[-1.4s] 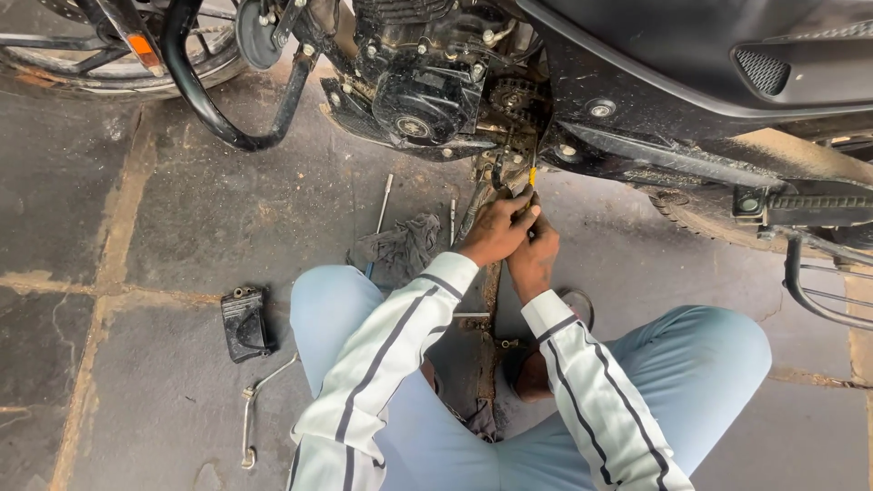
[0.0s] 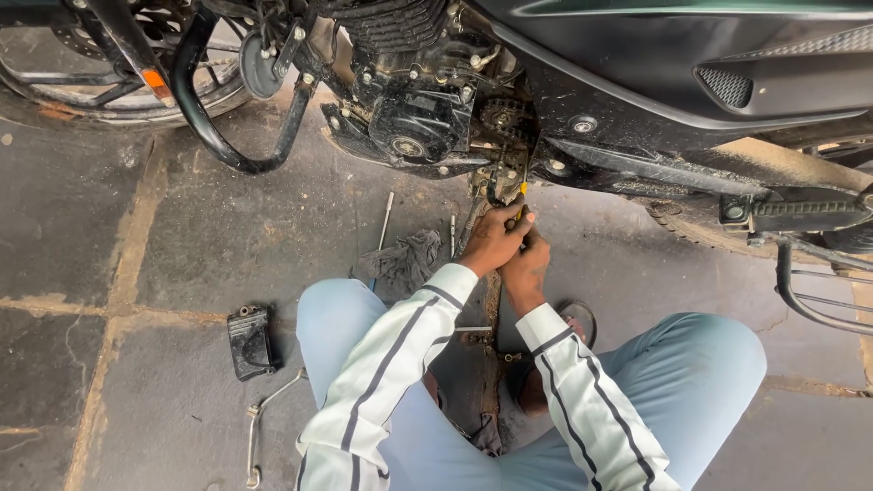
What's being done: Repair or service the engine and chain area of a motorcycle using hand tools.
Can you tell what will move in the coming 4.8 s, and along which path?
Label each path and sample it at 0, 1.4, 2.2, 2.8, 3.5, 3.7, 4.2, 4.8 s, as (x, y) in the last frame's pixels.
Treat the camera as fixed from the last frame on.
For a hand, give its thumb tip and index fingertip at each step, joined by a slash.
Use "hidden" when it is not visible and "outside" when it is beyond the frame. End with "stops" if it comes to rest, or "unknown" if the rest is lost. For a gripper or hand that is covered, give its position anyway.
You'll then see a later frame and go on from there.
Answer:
green-handled screwdriver with yellow sleeve: (524, 196) (529, 204) (502, 204) (473, 184) (469, 190) (471, 190) (481, 185) (480, 195)
left hand: (533, 218)/(522, 200) (537, 226)/(523, 215) (511, 213)/(502, 218) (479, 177)/(467, 151) (473, 185)/(464, 165) (478, 186)/(470, 168) (484, 181)/(472, 164) (486, 194)/(477, 180)
right hand: (508, 226)/(518, 217) (537, 216)/(525, 216) (501, 239)/(505, 221) (481, 202)/(464, 197) (470, 218)/(456, 211) (471, 218)/(458, 217) (482, 208)/(468, 214) (481, 223)/(466, 224)

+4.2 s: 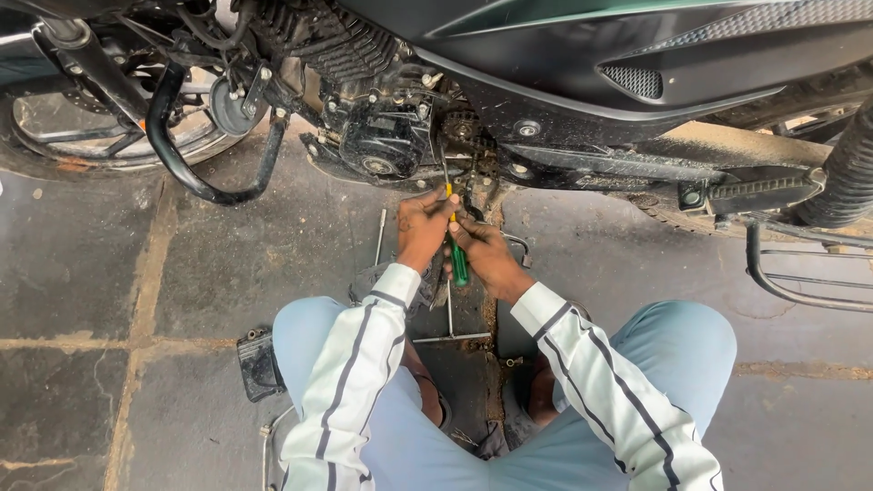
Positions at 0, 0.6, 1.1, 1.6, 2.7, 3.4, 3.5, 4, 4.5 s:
green-handled screwdriver with yellow sleeve: (452, 203) (452, 213) (477, 209) (474, 208) (481, 203) (480, 197) (478, 202) (484, 205) (480, 212)
left hand: (454, 199)/(443, 184) (457, 212)/(449, 199) (478, 220)/(460, 193) (479, 219)/(465, 193) (470, 205)/(461, 188) (471, 203)/(475, 198) (465, 198)/(476, 198) (472, 196)/(479, 199) (471, 195)/(478, 202)
right hand: (452, 226)/(441, 232) (453, 240)/(441, 242) (491, 225)/(479, 217) (486, 224)/(482, 220) (490, 221)/(482, 206) (493, 220)/(488, 212) (491, 222)/(487, 219) (493, 225)/(483, 220) (488, 226)/(480, 214)

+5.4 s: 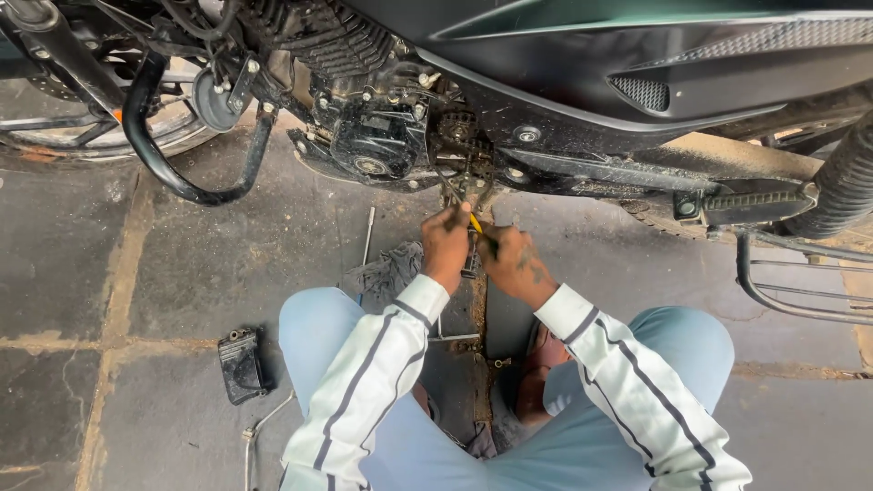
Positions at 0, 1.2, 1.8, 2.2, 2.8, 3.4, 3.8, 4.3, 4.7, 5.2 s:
green-handled screwdriver with yellow sleeve: (475, 222) (473, 208) (463, 217) (460, 223) (467, 220) (474, 201) (471, 199) (471, 223) (486, 227) (459, 212)
left hand: (468, 202)/(474, 209) (467, 201)/(467, 195) (460, 203)/(462, 205) (458, 216)/(454, 205) (469, 218)/(467, 205) (470, 224)/(473, 216) (438, 194)/(439, 190) (442, 196)/(444, 194) (455, 215)/(455, 216) (455, 213)/(459, 213)
right hand: (484, 236)/(479, 223) (481, 220)/(480, 212) (458, 233)/(451, 237) (463, 231)/(452, 246) (468, 241)/(475, 224) (477, 231)/(481, 220) (481, 235)/(485, 229) (485, 267)/(487, 249) (495, 243)/(487, 235) (464, 222)/(457, 216)

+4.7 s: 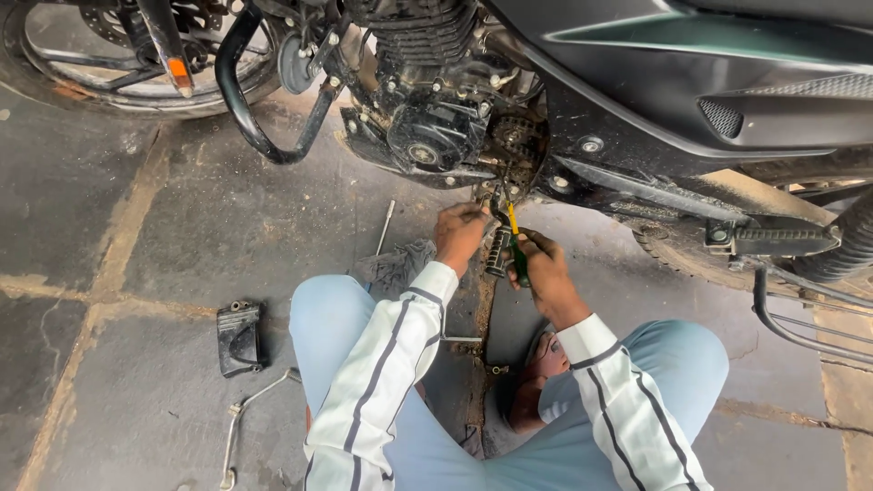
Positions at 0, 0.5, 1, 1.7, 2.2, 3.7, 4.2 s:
green-handled screwdriver with yellow sleeve: (513, 222) (486, 205) (491, 220) (494, 207) (496, 229) (516, 209) (512, 210)
left hand: (484, 207)/(481, 209) (485, 205)/(487, 206) (494, 223)/(490, 216) (493, 217)/(494, 211) (492, 216)/(489, 215) (511, 214)/(507, 193) (510, 220)/(503, 194)
right hand: (521, 238)/(511, 231) (491, 216)/(481, 210) (492, 244)/(486, 235) (493, 232)/(500, 219) (501, 250)/(500, 229) (519, 239)/(526, 219) (514, 236)/(515, 218)

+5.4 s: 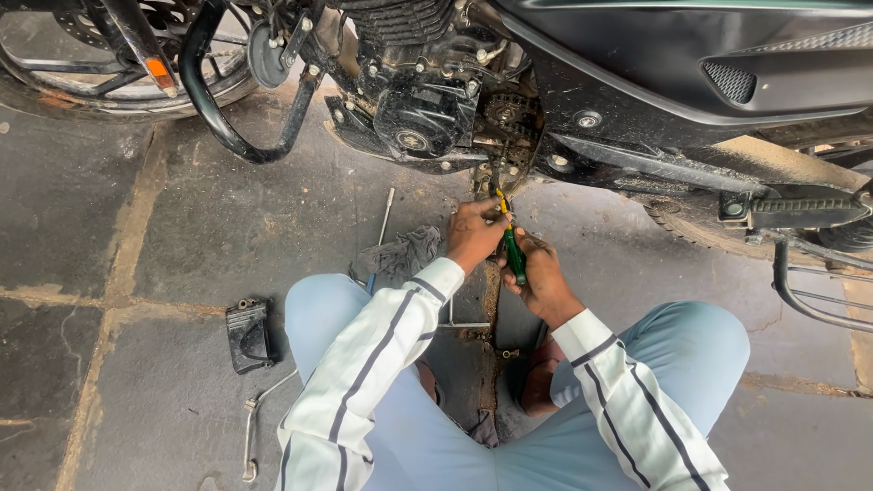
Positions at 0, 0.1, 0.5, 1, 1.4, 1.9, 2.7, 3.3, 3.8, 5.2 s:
green-handled screwdriver with yellow sleeve: (506, 214) (506, 222) (529, 224) (529, 212) (528, 209) (527, 214) (530, 216) (523, 212) (518, 220) (511, 196)
left hand: (508, 219)/(501, 199) (508, 222)/(502, 205) (533, 231)/(529, 212) (530, 217)/(530, 199) (531, 213)/(528, 199) (530, 219)/(526, 204) (528, 227)/(526, 213) (520, 222)/(519, 213) (522, 226)/(518, 222) (514, 204)/(511, 192)
right hand: (521, 233)/(505, 244) (525, 240)/(509, 244) (523, 259)/(527, 241) (512, 246)/(530, 225) (510, 249)/(527, 223) (512, 243)/(529, 222) (527, 246)/(538, 223) (507, 250)/(527, 221) (500, 259)/(523, 233) (515, 234)/(523, 205)

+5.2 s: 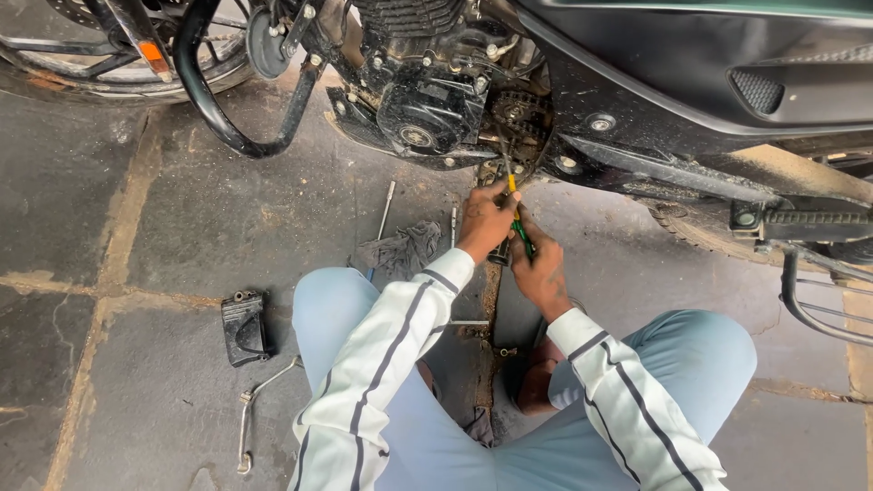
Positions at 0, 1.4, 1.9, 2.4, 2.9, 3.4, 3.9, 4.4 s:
green-handled screwdriver with yellow sleeve: (513, 194) (499, 196) (507, 188) (502, 191) (496, 185) (506, 184) (509, 186) (515, 196)
left hand: (516, 202)/(513, 188) (502, 200)/(498, 182) (511, 200)/(507, 173) (506, 199)/(499, 176) (500, 195)/(491, 172) (503, 193)/(498, 175) (510, 195)/(509, 180) (515, 204)/(509, 192)
right hand: (517, 234)/(525, 204) (508, 235)/(512, 206) (508, 232)/(519, 202) (507, 231)/(515, 202) (501, 235)/(510, 199) (503, 228)/(511, 193) (509, 221)/(519, 197) (510, 222)/(519, 204)

